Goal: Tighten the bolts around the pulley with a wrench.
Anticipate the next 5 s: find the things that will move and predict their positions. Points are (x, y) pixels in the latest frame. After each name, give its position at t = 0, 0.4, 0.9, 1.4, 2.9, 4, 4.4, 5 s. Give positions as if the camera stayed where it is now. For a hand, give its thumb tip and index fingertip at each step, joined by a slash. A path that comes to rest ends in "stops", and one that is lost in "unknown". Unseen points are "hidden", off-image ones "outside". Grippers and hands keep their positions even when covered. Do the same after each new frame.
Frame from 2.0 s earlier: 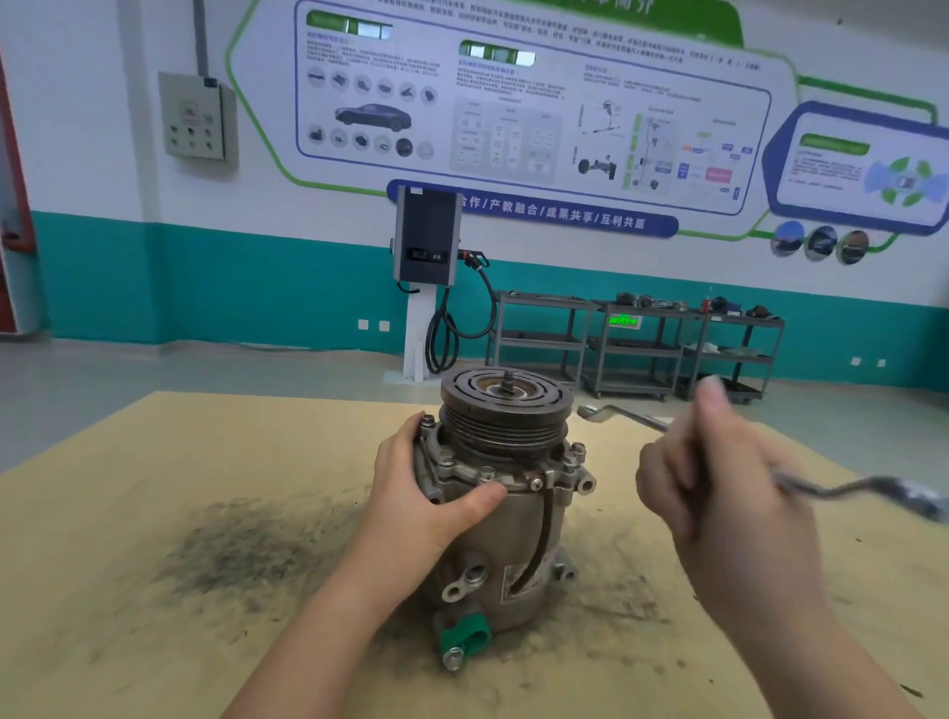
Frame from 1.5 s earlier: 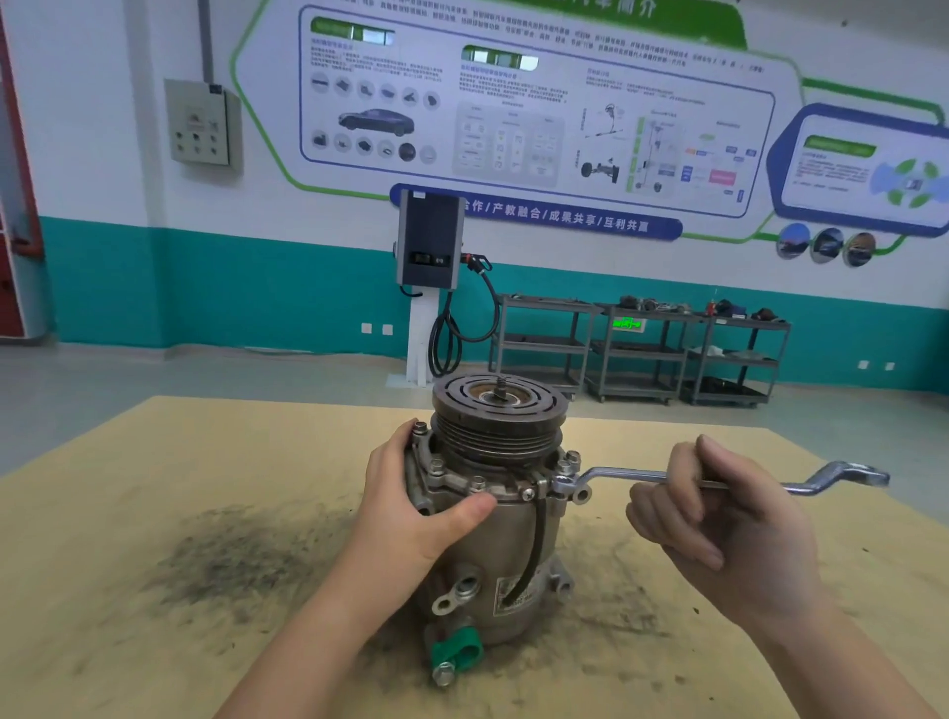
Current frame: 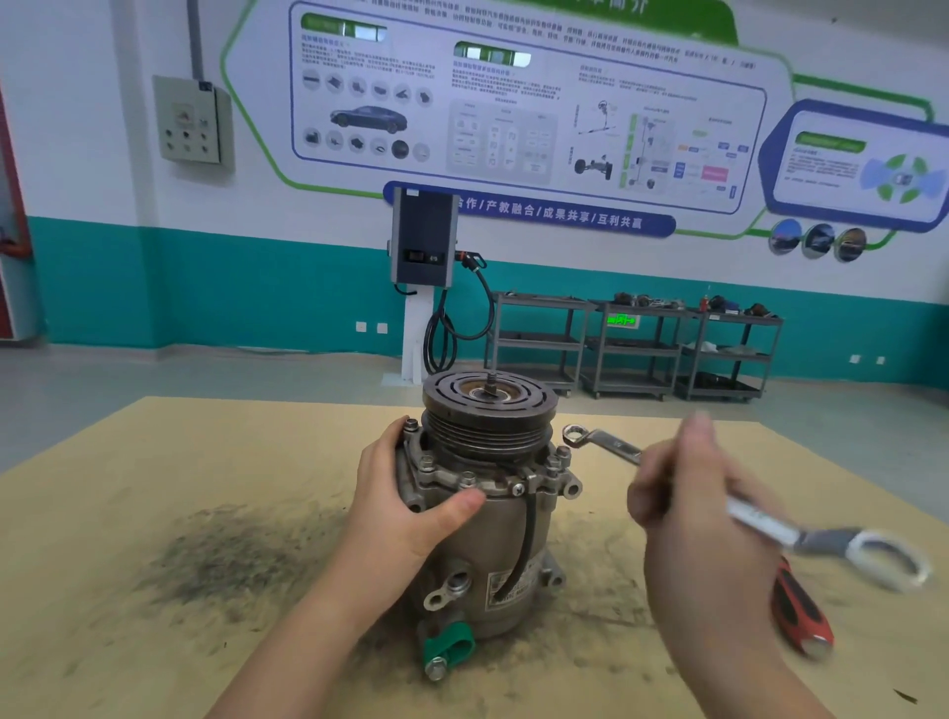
silver offset ring wrench: (731, 504) (669, 440) (665, 574) (725, 436) (717, 456) (615, 524) (692, 452) (703, 554)
left hand: (477, 499)/(421, 415) (479, 502)/(419, 415) (476, 502)/(421, 415) (475, 499)/(422, 418) (497, 516)/(411, 410) (485, 505)/(426, 413) (492, 501)/(423, 414) (482, 506)/(425, 417)
right hand: (694, 416)/(632, 494) (645, 390)/(662, 448) (597, 497)/(575, 537) (697, 389)/(703, 448) (694, 406)/(665, 455) (569, 473)/(542, 487) (657, 435)/(653, 454) (619, 480)/(611, 518)

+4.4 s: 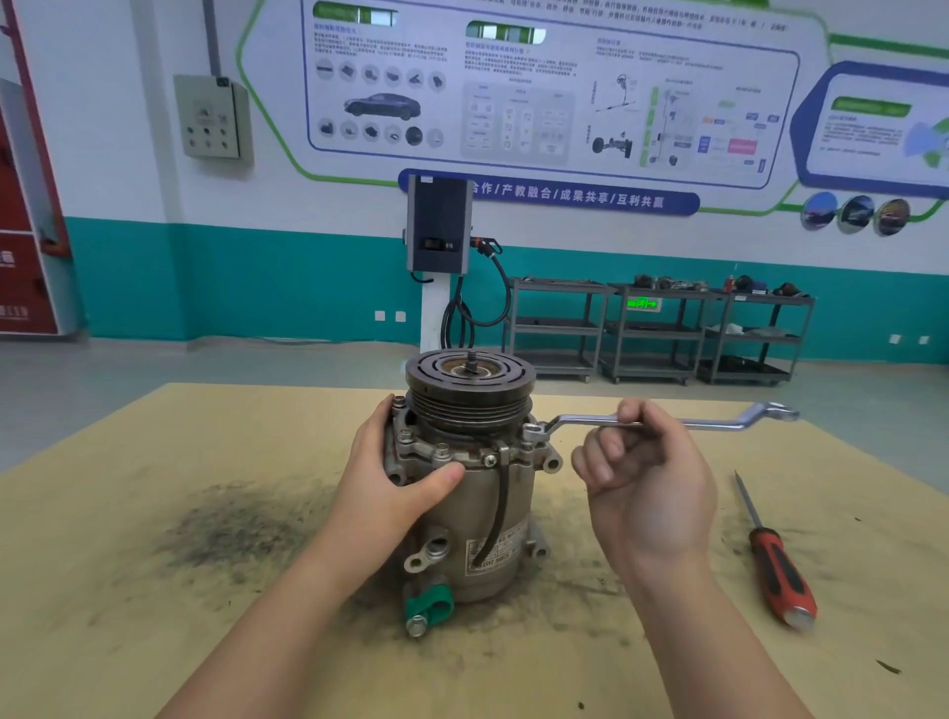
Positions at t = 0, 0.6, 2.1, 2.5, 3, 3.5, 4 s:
silver offset ring wrench: (663, 424) (661, 519) (506, 526) (678, 429) (638, 428) (500, 516) (659, 425)
right hand: (632, 408)/(622, 425) (585, 450)/(576, 486) (473, 466)/(483, 482) (669, 395)/(622, 427) (632, 405)/(626, 430) (481, 470)/(487, 470) (635, 409)/(621, 422)

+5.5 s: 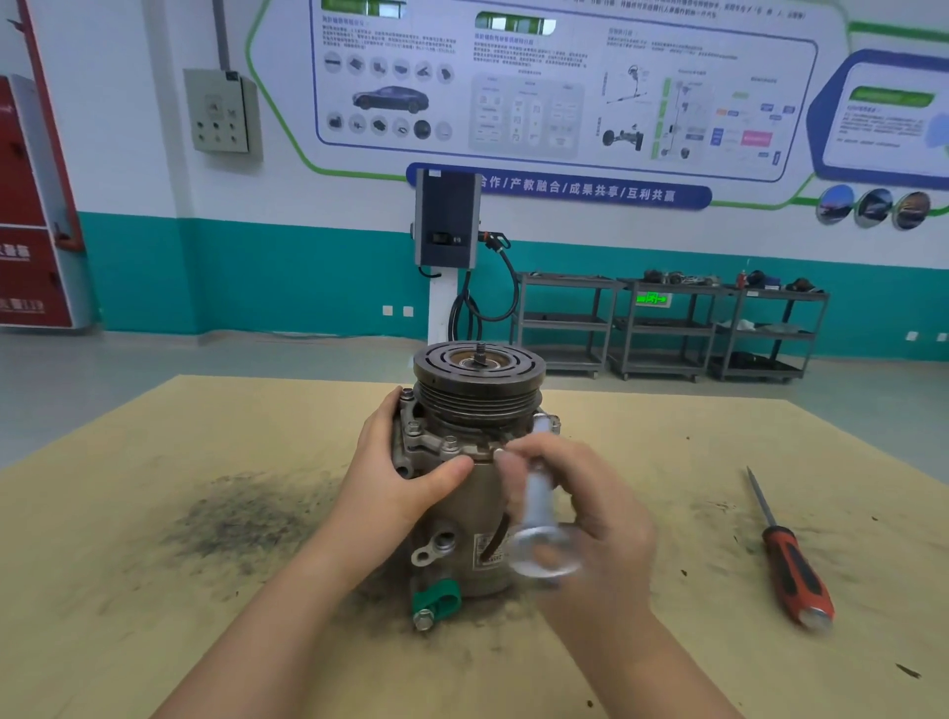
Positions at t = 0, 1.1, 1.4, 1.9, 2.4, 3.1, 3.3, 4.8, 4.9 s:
silver offset ring wrench: (540, 494) (681, 400) (650, 415) (632, 524) (711, 440) (660, 414) (664, 439) (680, 452) (680, 506)
right hand: (502, 459)/(500, 448) (642, 381)/(602, 404) (632, 397)/(622, 410) (591, 446)/(578, 478) (676, 402)/(630, 416) (634, 396)/(629, 412) (635, 419)/(636, 437) (638, 425)/(641, 449) (616, 443)/(606, 474)

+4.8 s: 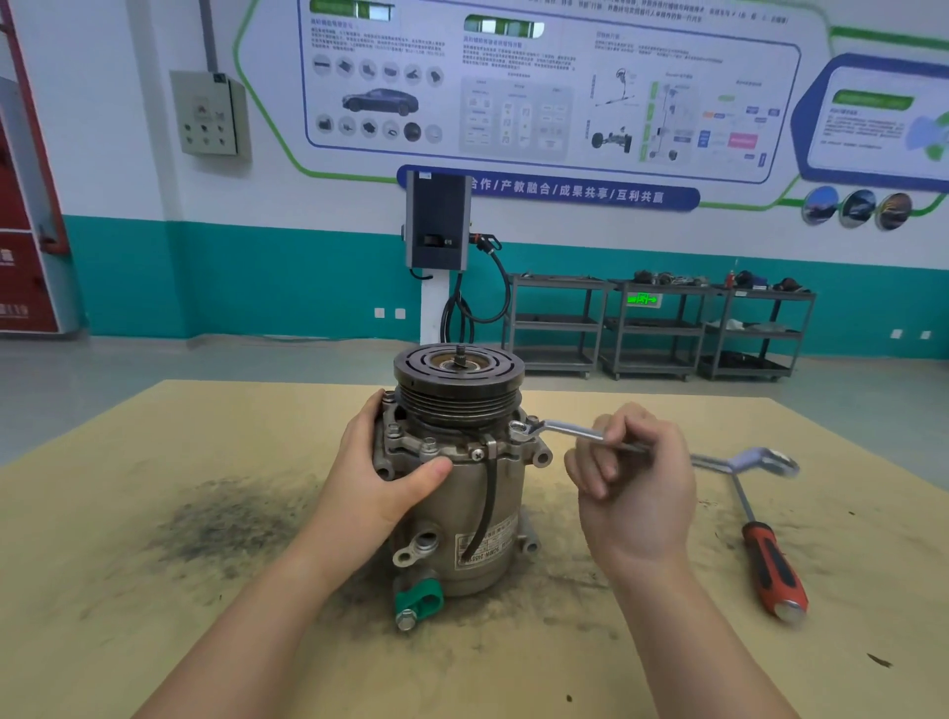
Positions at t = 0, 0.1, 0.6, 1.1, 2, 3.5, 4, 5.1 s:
silver offset ring wrench: (652, 451) (650, 503) (658, 446) (632, 421) (509, 491) (536, 506) (650, 419) (644, 509)
left hand: (446, 464)/(404, 389) (445, 465)/(401, 389) (446, 467)/(398, 387) (448, 467)/(403, 387) (457, 468)/(405, 390) (367, 395)/(411, 386) (391, 400)/(393, 373) (440, 458)/(394, 379)
right hand: (613, 424)/(615, 448) (590, 442)/(579, 473) (608, 410)/(569, 429) (612, 409)/(607, 421) (480, 459)/(471, 457) (496, 456)/(490, 448) (624, 403)/(603, 417) (597, 439)/(576, 477)

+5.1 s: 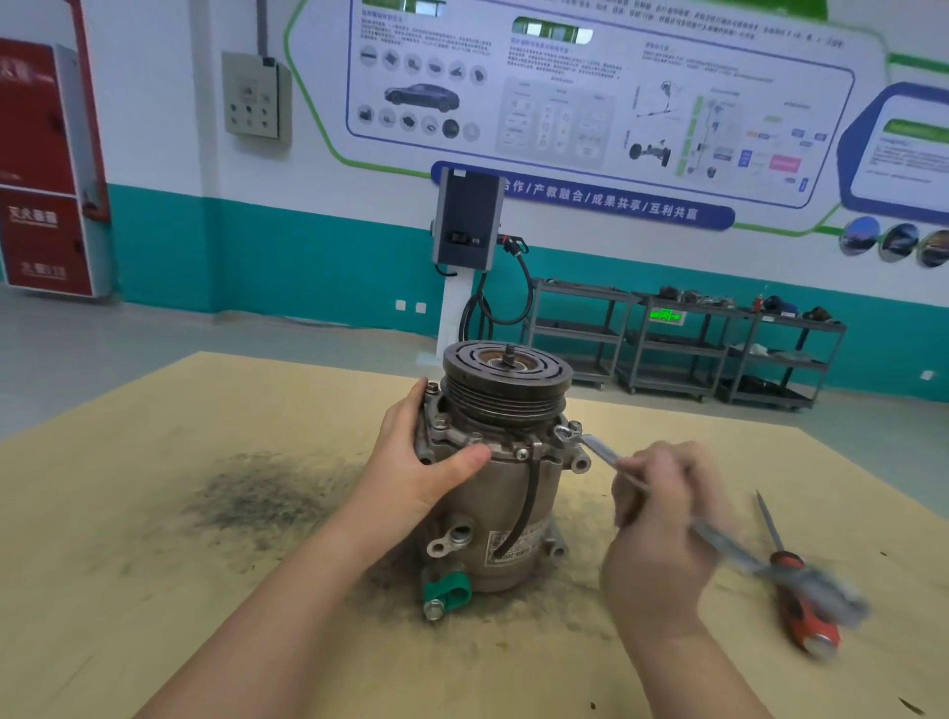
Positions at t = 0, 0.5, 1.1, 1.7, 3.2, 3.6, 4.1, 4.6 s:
silver offset ring wrench: (694, 525) (725, 448) (705, 483) (729, 454) (521, 526) (724, 455) (672, 430) (679, 424)
left hand: (485, 453)/(437, 371) (487, 450)/(449, 377) (502, 457)/(449, 376) (496, 460)/(438, 370) (481, 459)/(445, 385) (488, 448)/(447, 390) (478, 456)/(451, 395) (468, 462)/(450, 391)
right hand: (647, 449)/(625, 485) (687, 414)/(653, 429) (670, 438)/(647, 466) (671, 415)/(639, 422) (500, 478)/(510, 461) (674, 418)/(642, 418) (650, 412)/(648, 425) (653, 394)/(640, 427)

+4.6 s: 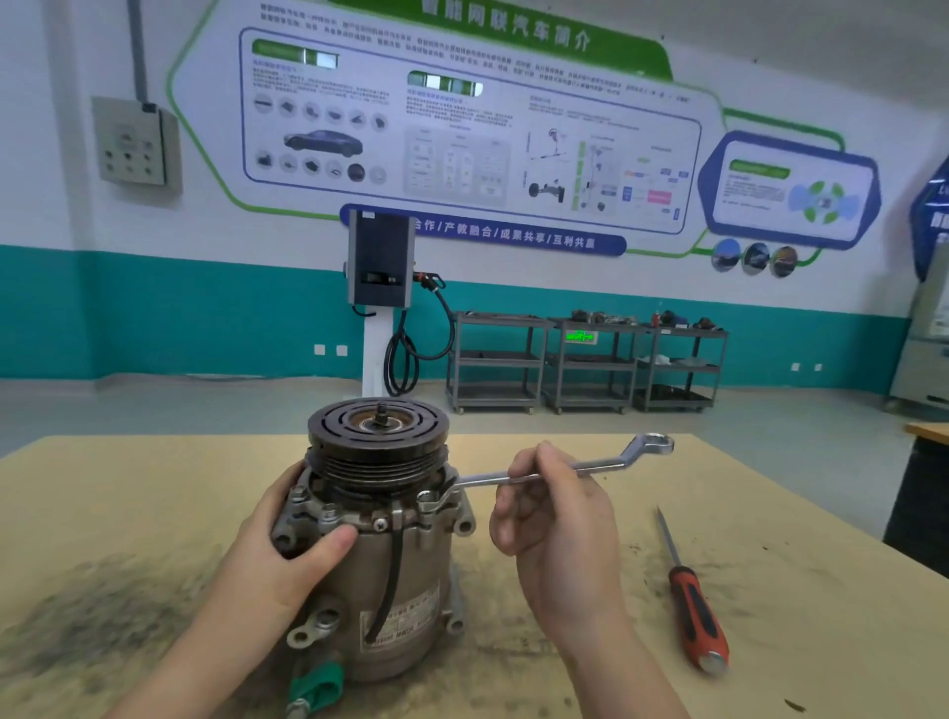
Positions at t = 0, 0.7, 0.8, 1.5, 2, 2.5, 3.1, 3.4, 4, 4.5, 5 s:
silver offset ring wrench: (546, 473) (356, 616) (343, 612) (546, 474) (549, 495) (371, 615) (566, 483) (538, 481) (539, 491) (555, 503) (338, 618)
left hand: (342, 542)/(320, 463) (363, 551)/(299, 443) (365, 558)/(290, 444) (351, 536)/(315, 451) (350, 538)/(322, 461) (362, 544)/(338, 459) (363, 526)/(326, 462) (357, 535)/(319, 457) (366, 525)/(320, 462) (360, 538)/(330, 462) (367, 550)/(337, 461)
right hand: (521, 443)/(507, 482) (346, 563)/(349, 553) (347, 567)/(344, 539) (527, 459)/(505, 471) (526, 455)/(516, 484) (351, 569)/(355, 548) (539, 460)/(517, 484) (512, 457)/(498, 485) (522, 473)/(508, 490) (538, 467)/(512, 503) (338, 575)/(340, 558)

